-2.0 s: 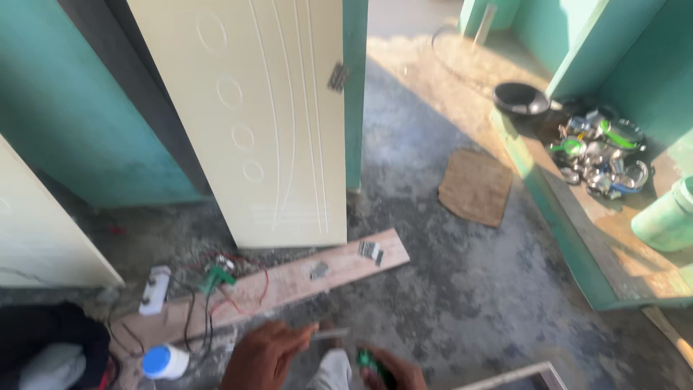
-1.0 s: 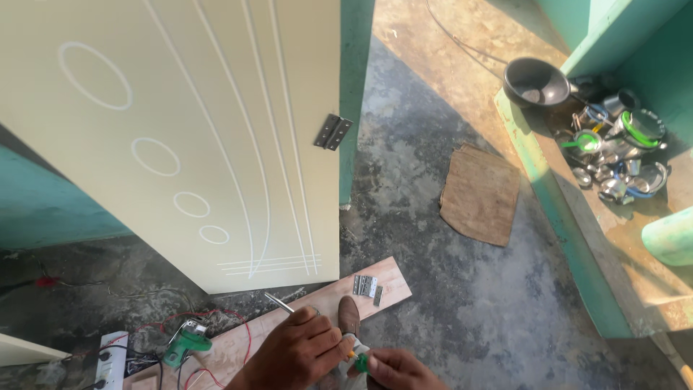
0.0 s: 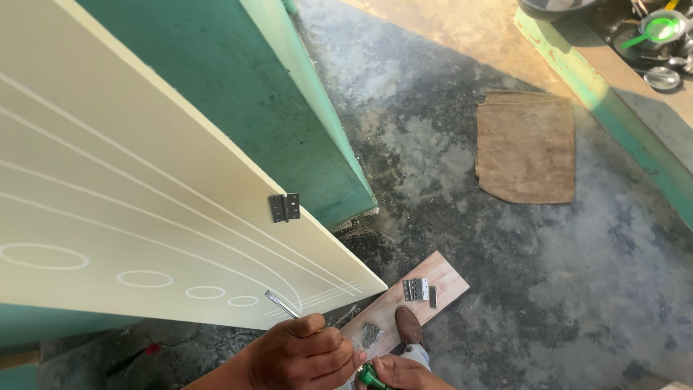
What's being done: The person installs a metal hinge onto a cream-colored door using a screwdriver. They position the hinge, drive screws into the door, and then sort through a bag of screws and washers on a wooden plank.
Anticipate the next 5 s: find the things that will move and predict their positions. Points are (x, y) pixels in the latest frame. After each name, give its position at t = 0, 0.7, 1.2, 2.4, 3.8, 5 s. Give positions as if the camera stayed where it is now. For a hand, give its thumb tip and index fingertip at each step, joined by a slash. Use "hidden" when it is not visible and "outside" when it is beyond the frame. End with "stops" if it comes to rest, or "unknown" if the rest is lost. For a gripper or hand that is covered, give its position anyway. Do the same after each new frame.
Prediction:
green and yellow screwdriver: (334, 347) (324, 278) (308, 263) (317, 255) (308, 255) (310, 255)
left hand: (349, 361)/(352, 360) (275, 265)/(282, 256) (298, 218)/(309, 217) (311, 225)/(319, 234) (297, 211)/(301, 203) (302, 222)/(313, 222)
right hand: (376, 358)/(361, 384) (338, 304)/(326, 314) (304, 288)/(315, 286) (312, 282)/(329, 281) (318, 275)/(316, 285) (314, 281)/(317, 279)

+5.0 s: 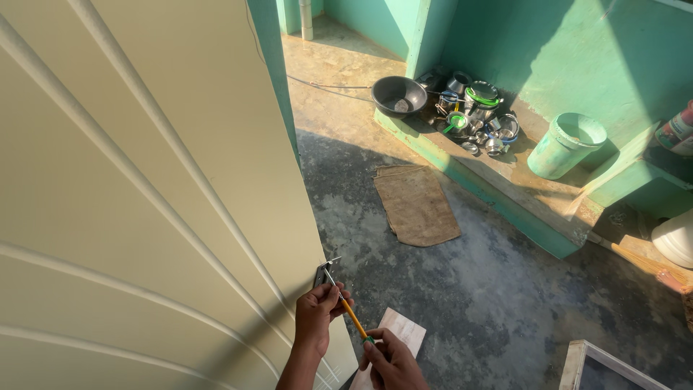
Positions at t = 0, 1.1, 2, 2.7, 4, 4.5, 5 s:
green and yellow screwdriver: (353, 316) (321, 245) (323, 258) (310, 250) (309, 231) (317, 239) (320, 261)
metal door hinge: (323, 274) (314, 311) (327, 288) (334, 285) (341, 284) (336, 276) (339, 285)
left hand: (336, 286)/(343, 285) (337, 313)/(290, 318) (318, 281)/(326, 294) (314, 281)/(307, 298) (319, 289)/(306, 313) (313, 280)/(303, 294) (320, 288)/(308, 295)
right hand: (368, 339)/(363, 339) (322, 258)/(317, 263) (322, 273)/(314, 277) (316, 262)/(307, 272) (310, 236)/(300, 244) (314, 244)/(308, 254) (321, 265)/(316, 273)

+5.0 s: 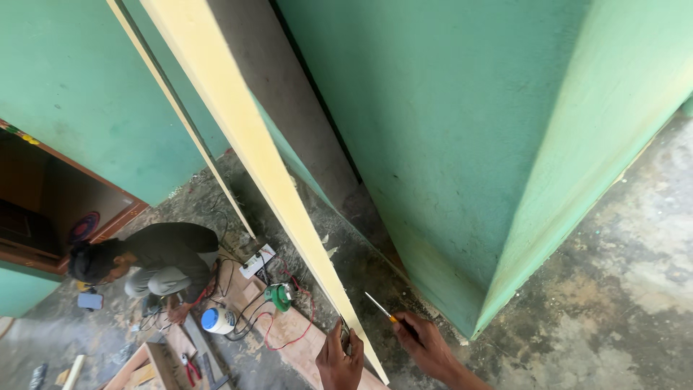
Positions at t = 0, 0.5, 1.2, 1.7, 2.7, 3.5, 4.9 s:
green and yellow screwdriver: (395, 322) (386, 310) (401, 301) (409, 291) (398, 290) (397, 298) (481, 356)
metal door hinge: (345, 338) (362, 320) (369, 312) (364, 307) (366, 307) (370, 310) (375, 315)
left hand: (353, 318)/(340, 304) (368, 321)/(363, 311) (380, 319)/(361, 299) (369, 318)/(363, 312) (375, 316)/(367, 320) (381, 326)/(373, 333) (373, 349)/(368, 336)
right hand: (385, 321)/(384, 317) (363, 310)/(377, 299) (373, 302)/(389, 302) (382, 294)/(401, 298) (380, 291)/(397, 274) (380, 295)/(394, 278) (462, 352)/(466, 344)

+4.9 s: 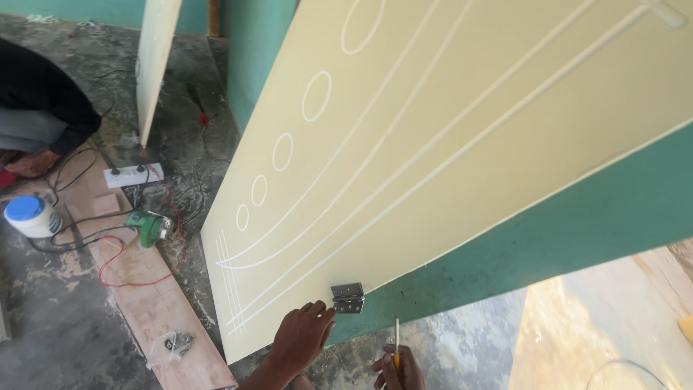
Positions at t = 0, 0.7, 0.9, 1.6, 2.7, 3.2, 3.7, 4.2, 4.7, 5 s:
green and yellow screwdriver: (397, 360) (398, 341) (400, 342) (389, 342) (379, 336) (361, 334) (361, 316) stops
left hand: (334, 326)/(333, 313) (354, 305)/(348, 288) (356, 304)/(348, 289) (356, 306)/(352, 298) (352, 314)/(349, 308) (343, 317)/(341, 307) (344, 319)/(343, 310) (340, 315)/(340, 308) (340, 313)/(334, 313) (339, 312)/(333, 312)
right hand: (387, 352)/(385, 348) (392, 341)/(390, 331) (395, 342)/(393, 328) (382, 343)/(383, 330) (368, 330)/(369, 324) (360, 341)/(361, 327) (359, 316)/(364, 321) (356, 317)/(359, 320) (360, 317)/(362, 316) (360, 318)/(364, 315)

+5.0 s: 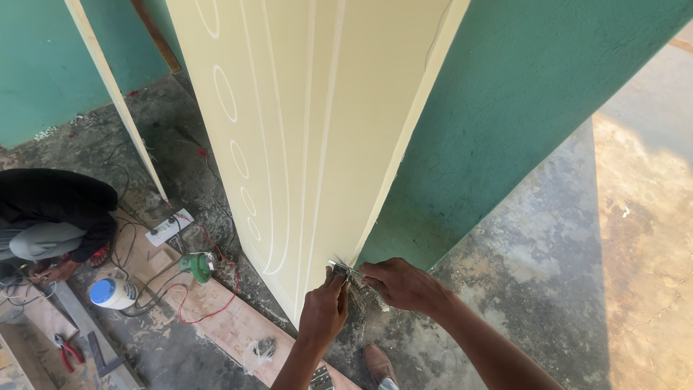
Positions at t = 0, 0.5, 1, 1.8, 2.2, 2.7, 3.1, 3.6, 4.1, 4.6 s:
green and yellow screwdriver: (366, 282) (358, 287) (377, 271) (382, 288) (303, 348) (299, 379) outside outside outside outside
metal door hinge: (339, 271) (331, 272) (332, 272) (268, 378) outside outside outside outside outside outside
left hand: (346, 283)/(341, 286) (332, 286)/(330, 282) (335, 288)/(332, 284) (264, 371)/(266, 367) outside outside outside outside outside outside
right hand: (364, 282)/(367, 278) (354, 288)/(361, 289) (350, 267)/(372, 259) (343, 284)/(355, 281) (274, 381)/(278, 375) outside outside outside outside outside

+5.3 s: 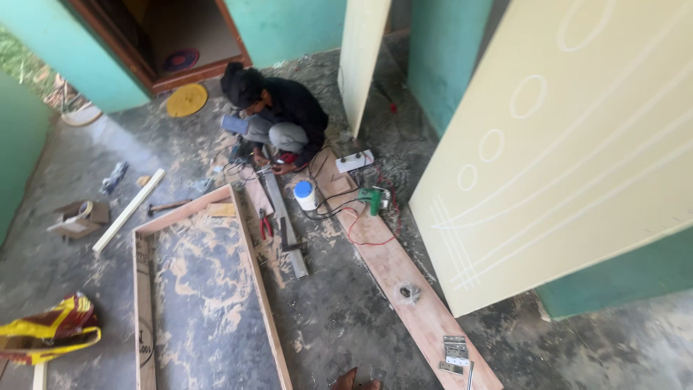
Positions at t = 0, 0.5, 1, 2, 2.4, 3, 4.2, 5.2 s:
green and yellow screwdriver: (470, 378) (424, 357) (428, 360) (438, 329) (418, 320) (418, 320) (418, 320) (405, 349)
metal door hinge: (364, 370) (338, 366) (362, 341) (373, 304) (373, 304) (373, 304) (373, 304) hidden
clear plastic bag of screws: (407, 292) (407, 292) (407, 292) (416, 297) (408, 317) (399, 327) (414, 319) (381, 306)
left hand: (398, 352)/(395, 350) (353, 347)/(353, 339) (382, 326)/(376, 322) (407, 296)/(402, 300) (404, 316)/(399, 320) (400, 312)/(397, 312) (410, 313)/(413, 313) (384, 304)/(380, 305)
right hand: (407, 351)/(413, 359) (405, 334)/(400, 345) (435, 331)/(417, 330) (435, 323)/(437, 314) (422, 319)/(420, 317) (413, 311)/(416, 312) (414, 317)/(416, 315) (401, 359)/(407, 359)

